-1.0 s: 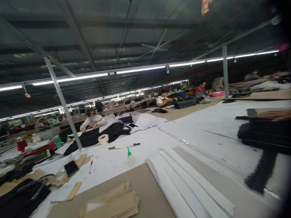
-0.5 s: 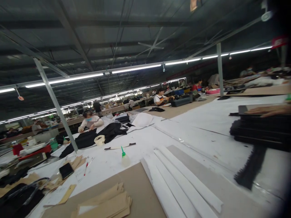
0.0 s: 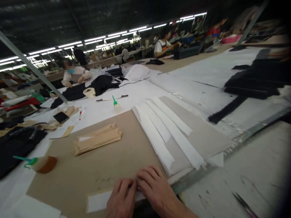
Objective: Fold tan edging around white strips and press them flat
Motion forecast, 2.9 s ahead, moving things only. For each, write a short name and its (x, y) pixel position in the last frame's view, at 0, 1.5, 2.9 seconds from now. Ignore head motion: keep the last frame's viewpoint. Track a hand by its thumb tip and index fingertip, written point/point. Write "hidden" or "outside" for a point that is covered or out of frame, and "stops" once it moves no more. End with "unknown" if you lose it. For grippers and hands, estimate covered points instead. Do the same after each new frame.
tan strip with white lining: (114, 199) (112, 199) (123, 200)
right hand: (138, 188)/(137, 186) (150, 202)/(142, 185) (149, 199)/(143, 189)

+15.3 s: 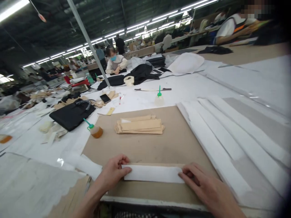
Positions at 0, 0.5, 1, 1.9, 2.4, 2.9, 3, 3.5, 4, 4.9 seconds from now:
left hand: (130, 169)/(129, 164) (129, 169)/(127, 163) (128, 169)/(127, 164) (134, 183)/(139, 175) unknown
right hand: (181, 173)/(185, 177) (180, 175)/(184, 177) (182, 173)/(184, 171) (191, 184)/(177, 168) (170, 193)/(170, 173) (212, 197)/(194, 183) (209, 194)/(190, 177) (210, 195)/(189, 179) (208, 193)/(189, 178) (201, 191)/(186, 176)

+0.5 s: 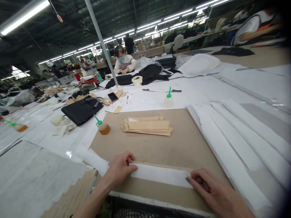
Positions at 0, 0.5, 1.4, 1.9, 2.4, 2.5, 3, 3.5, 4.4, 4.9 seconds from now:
left hand: (135, 167)/(134, 161) (135, 168)/(134, 163) (139, 182)/(145, 175) unknown
right hand: (189, 179)/(192, 181) (191, 177)/(193, 176) (201, 190)/(186, 172) (177, 196)/(178, 176) (224, 206)/(204, 189) (221, 203)/(200, 183) (222, 203)/(199, 185) (220, 202)/(199, 183) (211, 199)/(195, 181) (211, 192)/(192, 173)

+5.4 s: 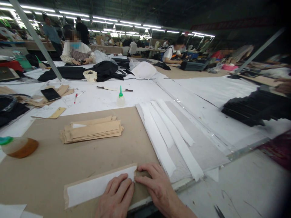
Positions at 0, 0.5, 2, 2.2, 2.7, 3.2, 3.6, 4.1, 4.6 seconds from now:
left hand: (130, 195)/(134, 184) (126, 182)/(132, 172) (127, 178)/(132, 169) (127, 178)/(132, 169) stops
right hand: (147, 178)/(134, 179) (147, 177)/(136, 172) (146, 171)/(136, 165) (147, 173)/(137, 165) (147, 172)/(135, 164) (145, 172)/(135, 165) (145, 168)/(134, 163) (142, 172)/(134, 163) (148, 176)/(136, 169)

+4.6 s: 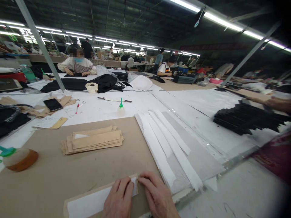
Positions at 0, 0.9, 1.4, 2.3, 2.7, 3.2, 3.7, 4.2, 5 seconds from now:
tan edging strip: (100, 190) (100, 191) (109, 185) (107, 187) (106, 187) (106, 185) (107, 185) stops
white strip: (100, 199) (100, 201) (109, 196) (106, 197) (104, 197) (105, 195) stops
left hand: (127, 190)/(133, 183) (125, 191)/(134, 184) (96, 194)/(102, 187) (56, 216)/(68, 190) outside/(58, 213) outside outside outside/(70, 216) outside
right hand: (149, 187)/(138, 180) (146, 190)/(136, 179) (146, 185)/(137, 178) (95, 217)/(80, 216) outside outside outside outside outside

